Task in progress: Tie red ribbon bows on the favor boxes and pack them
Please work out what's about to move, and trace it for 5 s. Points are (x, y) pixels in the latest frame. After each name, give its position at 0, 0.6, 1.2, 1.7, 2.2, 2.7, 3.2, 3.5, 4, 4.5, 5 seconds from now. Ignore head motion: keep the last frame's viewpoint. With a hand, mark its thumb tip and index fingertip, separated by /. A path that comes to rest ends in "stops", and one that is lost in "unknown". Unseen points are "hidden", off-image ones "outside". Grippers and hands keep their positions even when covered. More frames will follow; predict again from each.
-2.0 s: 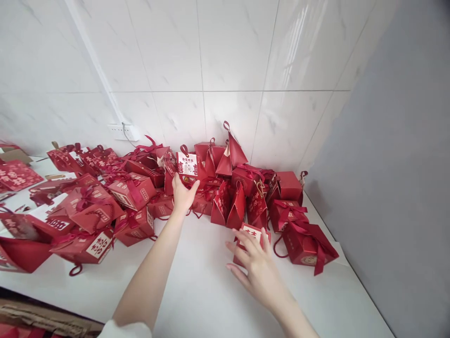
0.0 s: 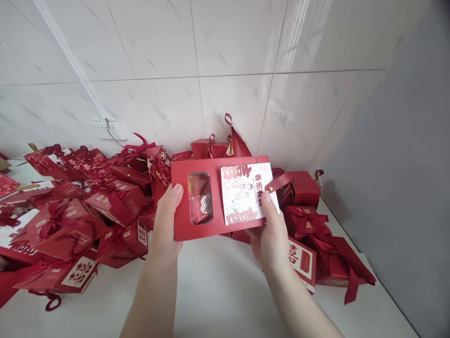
red favor box with wedding couple card: (221, 197) (222, 168) (228, 177) (231, 190) (237, 166) (240, 178) (244, 177) (242, 188) (203, 250) (203, 258) (207, 251)
left hand: (182, 182)/(194, 171) (177, 191)/(184, 163) (184, 184)/(195, 170) (198, 190)/(195, 180) (221, 194)/(241, 183) (258, 226)/(256, 200) (222, 208)/(235, 205) (221, 206)/(223, 192) (194, 251)/(203, 230) (205, 246)/(200, 235) (206, 242)/(203, 234)
right hand: (263, 193)/(251, 184) (252, 193)/(236, 185) (249, 207)/(238, 206) (278, 190)/(274, 187) (267, 205)/(286, 169) (296, 190)/(291, 161) (303, 200)/(270, 179) (270, 207)/(265, 193) (237, 248)/(238, 253) (200, 244)/(194, 219) (214, 234)/(210, 230)

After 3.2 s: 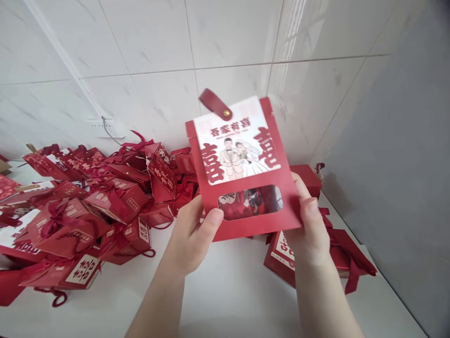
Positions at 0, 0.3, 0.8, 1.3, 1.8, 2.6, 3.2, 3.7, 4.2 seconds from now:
red favor box with wedding couple card: (243, 171) (240, 182) (203, 244) (204, 252) (208, 245) (211, 242) (200, 227) (208, 224) (206, 233)
left hand: (221, 203)/(234, 200) (220, 201)/(222, 187) (194, 247)/(203, 226) (205, 241)/(200, 231) (207, 238)/(204, 229) (209, 256)/(203, 228) (191, 228)/(191, 217) (199, 226)/(200, 218) (199, 233)/(189, 215)
right hand: (304, 193)/(269, 172) (270, 201)/(265, 187) (237, 243)/(239, 248) (200, 240)/(193, 215) (214, 229)/(210, 225) (219, 247)/(224, 221) (213, 235)/(219, 217) (222, 227)/(220, 229) (218, 236)/(231, 214)

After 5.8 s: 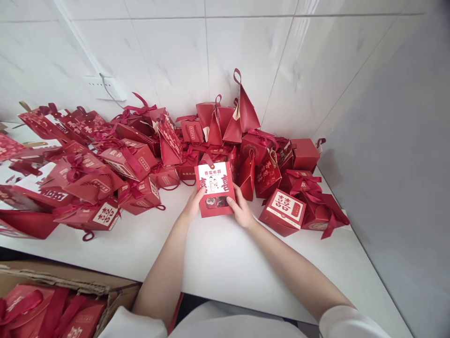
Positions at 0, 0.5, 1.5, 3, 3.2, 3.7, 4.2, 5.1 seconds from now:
red favor box with wedding couple card: (214, 189) (217, 179) (238, 125) (240, 121) (236, 110) (239, 135) (227, 151) (235, 202)
left hand: (205, 186)/(208, 180) (202, 177)/(209, 171) (236, 157)/(221, 124) (220, 140)/(214, 124) (232, 143)/(212, 119) (209, 138)/(219, 139) (211, 140)/(206, 128) (222, 146)/(229, 155)
right hand: (227, 198)/(229, 182) (236, 187)/(239, 171) (241, 156)/(255, 129) (237, 158)/(267, 125) (224, 169)/(277, 122) (266, 140)/(249, 135) (257, 141)/(227, 152) (258, 206)/(233, 185)

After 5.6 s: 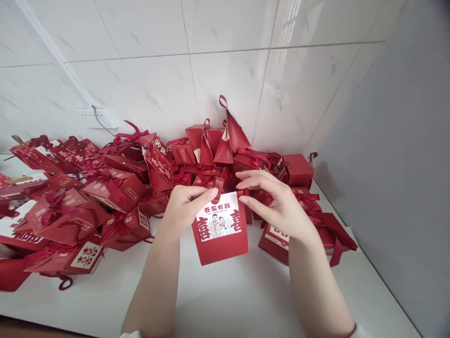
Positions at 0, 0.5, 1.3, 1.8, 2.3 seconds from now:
red favor box with wedding couple card: (220, 228) (221, 242) (220, 244) (211, 251) (212, 260)
left hand: (219, 191)/(212, 209) (215, 190)/(206, 209) (216, 192)/(209, 209) (215, 234)/(215, 236) (213, 241)/(217, 238)
right hand: (242, 202)/(235, 192) (223, 206)/(210, 203) (230, 204)/(220, 194) (218, 227)/(215, 230) (229, 245)/(222, 243)

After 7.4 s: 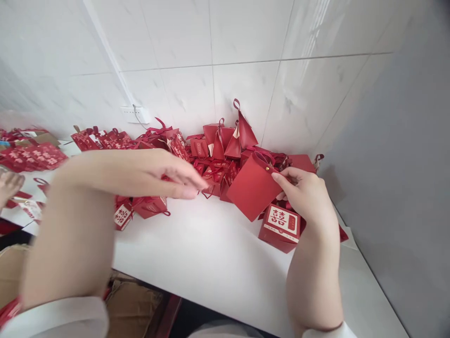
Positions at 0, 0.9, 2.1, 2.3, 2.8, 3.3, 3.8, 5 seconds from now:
plain red favor box with window: (254, 187) (235, 151) (226, 166) (225, 161) (225, 162) (226, 158) (231, 157) (224, 155)
left hand: (158, 132)/(172, 136) (218, 155)/(218, 152) (211, 157)/(214, 159) (209, 157)/(213, 158) (209, 158)/(213, 159) (217, 159)/(220, 159) (220, 171)/(220, 150) unknown
right hand: (273, 175)/(275, 184) (251, 152)/(247, 156) (249, 156)/(246, 153) (228, 171)/(244, 141) (225, 171)/(239, 148) (230, 172)/(233, 158) (242, 168)/(238, 150) (229, 193)/(244, 141)

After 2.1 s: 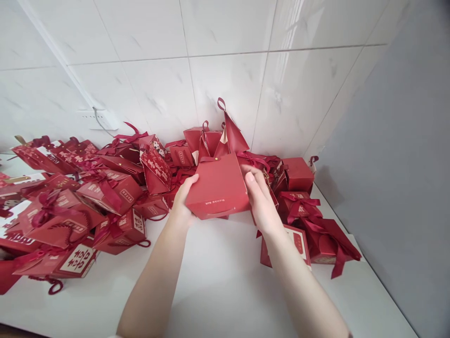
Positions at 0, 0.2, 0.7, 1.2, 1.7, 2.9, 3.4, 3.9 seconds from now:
plain red favor box with window: (217, 187) (215, 182) (215, 182) (216, 177) (222, 176) (213, 185) (229, 188) (234, 183)
left hand: (197, 174)/(201, 177) (194, 175)/(200, 176) (195, 176)/(200, 177) (204, 179)/(209, 175) (210, 198)/(208, 166) unknown
right hand: (247, 176)/(242, 169) (221, 201)/(238, 156) (216, 198)/(232, 165) (223, 198)/(226, 176) (239, 193)/(232, 167) (226, 243)/(243, 162) (242, 196)/(270, 145) (258, 183)/(277, 148)

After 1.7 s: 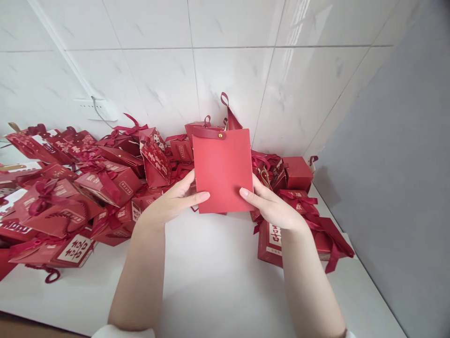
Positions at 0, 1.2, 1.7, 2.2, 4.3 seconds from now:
plain red favor box with window: (224, 171) (216, 178) (231, 182) (235, 178) (203, 205)
right hand: (240, 188)/(233, 162) (226, 236)/(246, 156) (244, 190)/(273, 140) (261, 178)/(280, 144) (232, 224)/(227, 179)

